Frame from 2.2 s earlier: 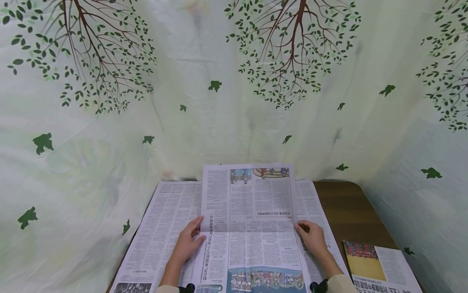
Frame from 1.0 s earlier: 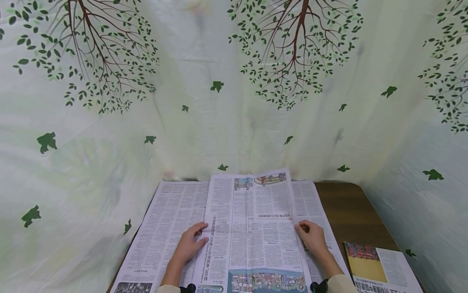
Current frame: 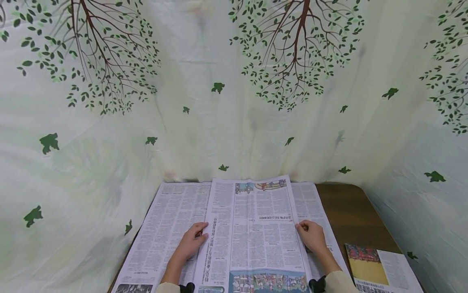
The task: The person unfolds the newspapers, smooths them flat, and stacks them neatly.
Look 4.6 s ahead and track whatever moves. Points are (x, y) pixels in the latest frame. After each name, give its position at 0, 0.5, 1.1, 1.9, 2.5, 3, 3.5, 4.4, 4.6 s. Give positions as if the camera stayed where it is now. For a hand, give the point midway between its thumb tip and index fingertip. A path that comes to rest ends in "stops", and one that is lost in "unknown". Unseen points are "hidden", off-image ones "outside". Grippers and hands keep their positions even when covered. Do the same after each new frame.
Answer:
left hand: (201, 228) (203, 229) (231, 244) (260, 261) (264, 263) (275, 262) (287, 251) (291, 246) (289, 246)
right hand: (290, 226) (291, 226) (290, 227) (289, 243) (293, 251) stops

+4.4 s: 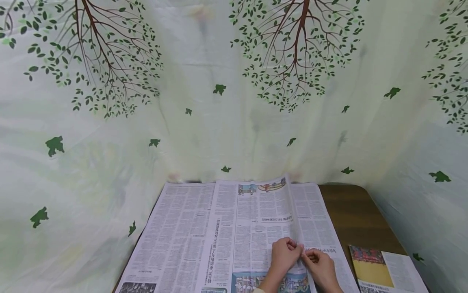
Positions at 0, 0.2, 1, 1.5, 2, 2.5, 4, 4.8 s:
left hand: (293, 246) (291, 247) (287, 244) (288, 248) (286, 249) (285, 247) (269, 248) (252, 244)

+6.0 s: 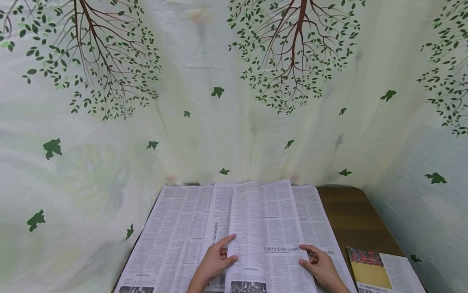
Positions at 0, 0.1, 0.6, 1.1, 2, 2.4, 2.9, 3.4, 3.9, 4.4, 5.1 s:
newspaper sheet with colorful cartoons: (254, 238) (254, 239) (255, 239) (253, 240) (252, 240) (249, 239) (244, 240) (240, 240) (237, 239) stops
left hand: (230, 246) (228, 246) (214, 247) (204, 246) (193, 250) (188, 249) (179, 249) (169, 250) (159, 252) (150, 253) (137, 258)
right hand: (292, 253) (292, 253) (292, 253) (297, 252) (307, 253) (308, 253) (312, 254) (315, 255) (321, 256) (324, 257) (326, 257)

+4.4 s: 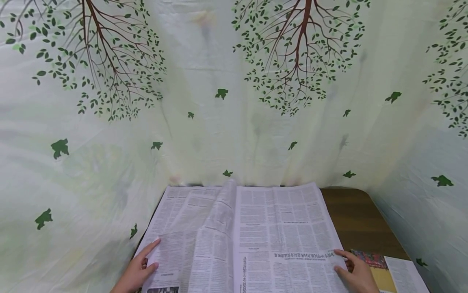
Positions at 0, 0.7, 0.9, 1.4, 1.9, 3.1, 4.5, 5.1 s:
left hand: (153, 253) (141, 257) (139, 258) (135, 260) (134, 253) (134, 250) (168, 243) (169, 243)
right hand: (328, 259) (329, 259) (329, 259) (327, 259) (329, 258) (330, 260) (314, 252) (318, 252)

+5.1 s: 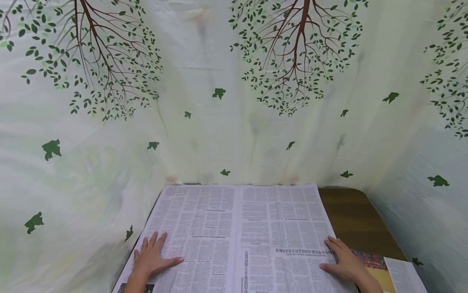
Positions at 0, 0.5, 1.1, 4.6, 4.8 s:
left hand: (166, 245) (166, 244) (167, 248) (215, 250) (215, 250)
right hand: (315, 252) (315, 251) (318, 255) (356, 280) (355, 272)

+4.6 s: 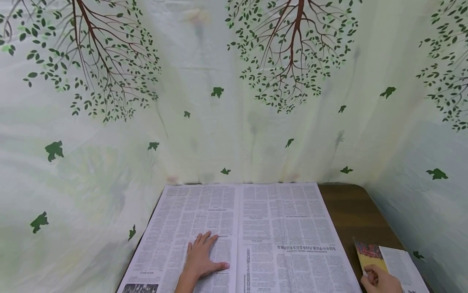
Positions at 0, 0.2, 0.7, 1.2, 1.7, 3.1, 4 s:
folded newspaper with red masthead and yellow photo: (392, 273) (389, 270) (377, 264) (360, 259) (339, 254) (307, 252) (304, 253)
right hand: (357, 275) (356, 267) (347, 252) (331, 238) (310, 232) (274, 234) (296, 244)

